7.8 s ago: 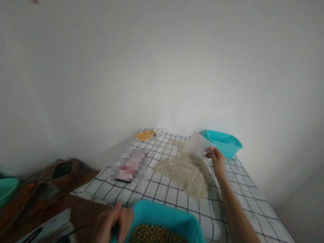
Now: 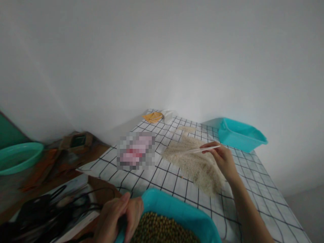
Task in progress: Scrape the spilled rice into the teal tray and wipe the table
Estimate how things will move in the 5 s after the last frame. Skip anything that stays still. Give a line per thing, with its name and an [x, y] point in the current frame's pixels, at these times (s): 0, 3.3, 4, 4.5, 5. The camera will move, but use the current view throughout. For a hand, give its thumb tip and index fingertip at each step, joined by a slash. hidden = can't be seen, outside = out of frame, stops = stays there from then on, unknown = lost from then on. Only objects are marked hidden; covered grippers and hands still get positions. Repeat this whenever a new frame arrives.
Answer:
teal tray of mung beans: [169, 221] [176, 240] [177, 239] outside outside
white slotted plastic scraper: [198, 150] [187, 171] [188, 170] [190, 170] [190, 166]
left hand: [128, 193]/[121, 223] [137, 196]/outside [137, 198]/[132, 241] [123, 218]/outside [127, 193]/outside
right hand: [208, 148]/[203, 152] [202, 155]/[206, 162] [201, 154]/[204, 159] [204, 153]/[206, 157] [202, 152]/[205, 155]

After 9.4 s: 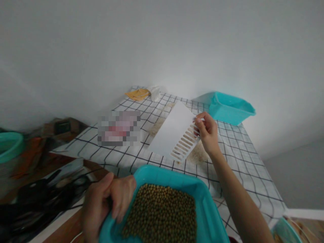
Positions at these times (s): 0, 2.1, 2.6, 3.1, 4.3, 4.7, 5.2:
white slotted plastic scraper: [176, 132] [175, 143] [176, 144] [176, 145] [175, 145] [180, 134] [176, 139]
left hand: [113, 176]/[114, 220] [117, 174]/[119, 218] [115, 179]/[119, 223] [115, 181]/[120, 223] [117, 180]/[123, 228] [115, 184]/[117, 224] [114, 183]/[118, 224]
right hand: [195, 119]/[196, 124] [187, 125]/[191, 129] [187, 125]/[191, 129] [187, 126]/[191, 130] [187, 127]/[190, 131] [195, 118]/[198, 123] [190, 122]/[194, 127]

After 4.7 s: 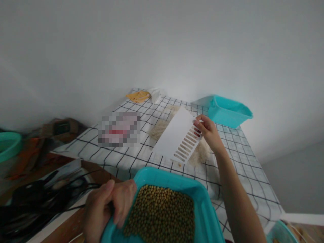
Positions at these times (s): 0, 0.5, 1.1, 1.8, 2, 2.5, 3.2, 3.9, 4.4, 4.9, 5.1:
white slotted plastic scraper: [179, 136] [175, 141] [174, 145] [176, 146] [176, 146] [178, 149] [178, 141] [177, 145] [182, 140] [187, 146] [186, 148]
right hand: [194, 121]/[197, 126] [189, 124]/[193, 129] [187, 128]/[190, 132] [188, 129]/[191, 132] [188, 130]/[191, 133] [189, 130]/[194, 134] [192, 124]/[196, 130] [189, 129]/[193, 133] [195, 126]/[198, 130] [200, 130]/[201, 133] [197, 133]/[199, 135]

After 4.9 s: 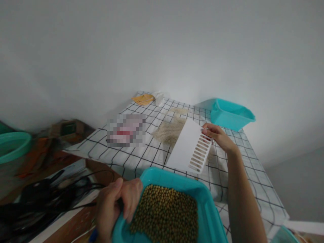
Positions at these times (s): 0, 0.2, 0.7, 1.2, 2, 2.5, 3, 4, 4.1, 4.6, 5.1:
teal tray of mung beans: [168, 209] [168, 209] [168, 208] [170, 215] outside outside outside [170, 235] [170, 227] [159, 208] [164, 224]
white slotted plastic scraper: [190, 147] [189, 150] [189, 152] [187, 146] [223, 200] [220, 225] [238, 227] [233, 169] [227, 163] [211, 151] [211, 153]
left hand: [125, 179]/[128, 220] [124, 179]/[129, 221] [123, 179]/[128, 219] [125, 176]/[128, 217] [130, 177]/[130, 215] [128, 177]/[131, 216] [126, 180]/[129, 218] [129, 175]/[130, 217] [128, 174]/[130, 217] [122, 179]/[129, 227] [125, 181]/[129, 227]
right hand: [203, 132]/[204, 135] [200, 135]/[202, 137] [199, 136]/[201, 138] [202, 130]/[203, 134] [248, 190]/[239, 187] [241, 221]/[231, 207] [246, 221]/[235, 216] [249, 169]/[252, 163] [241, 161]/[242, 157] [221, 148]/[223, 144] [220, 151]/[221, 148]

